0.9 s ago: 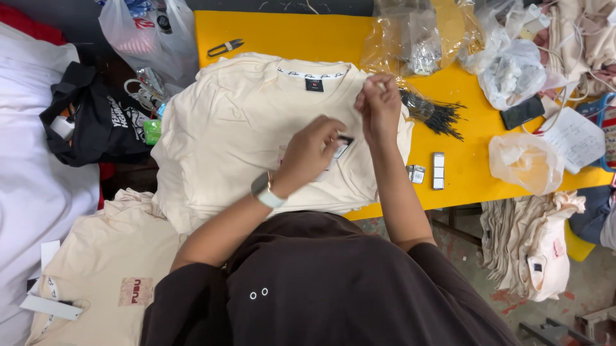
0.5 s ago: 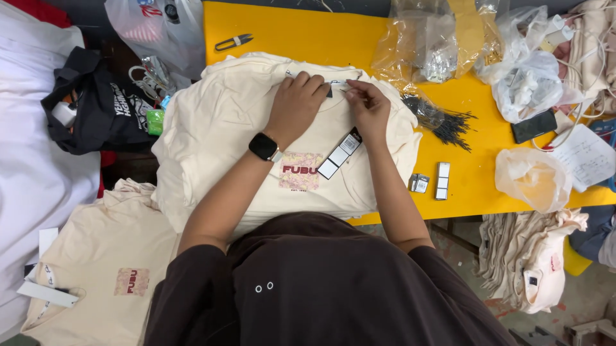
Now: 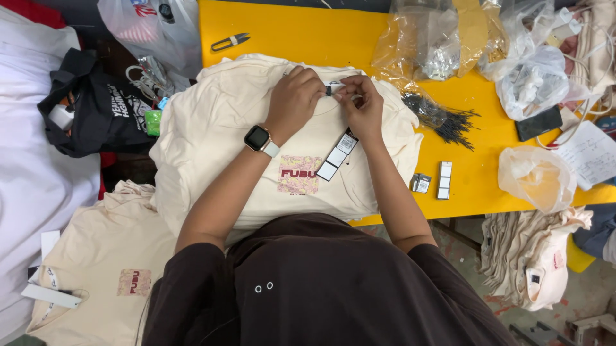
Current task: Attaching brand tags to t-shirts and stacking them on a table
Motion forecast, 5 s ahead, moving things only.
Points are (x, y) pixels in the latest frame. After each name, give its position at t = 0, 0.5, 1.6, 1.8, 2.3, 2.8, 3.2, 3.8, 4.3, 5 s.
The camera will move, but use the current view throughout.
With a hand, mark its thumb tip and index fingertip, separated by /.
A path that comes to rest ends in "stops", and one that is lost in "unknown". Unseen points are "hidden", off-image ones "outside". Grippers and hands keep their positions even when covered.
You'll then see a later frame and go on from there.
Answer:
black and white hang tag: (338, 155) (351, 138) (318, 132) (318, 131) (317, 132) (317, 133) (318, 134) (320, 129) stops
black string tag fastener: (340, 88) (339, 89) (313, 88) (313, 89) (310, 89) (311, 94) (312, 99) (303, 102) stops
black thread snips: (230, 42) (230, 42) (230, 42) (230, 42) (230, 42) (230, 42) (230, 42) (242, 45) (251, 32) (259, 45)
left hand: (325, 91)/(321, 94) (362, 161)/(367, 162) (310, 94)/(312, 94) (311, 95)/(312, 93) (310, 96)/(310, 97) (310, 98)/(311, 97) (309, 99)/(311, 101) (248, 51)/(237, 32) (256, 39)/(248, 33) (261, 42)/(255, 45)
right hand: (336, 92)/(342, 80) (331, 98)/(336, 74) (320, 80)/(314, 85) (317, 81)/(312, 86) (321, 81)/(313, 86) (313, 86)/(311, 90) (308, 91)/(308, 93) (289, 56)/(281, 60) (285, 62)/(282, 64) (317, 35)/(312, 37)

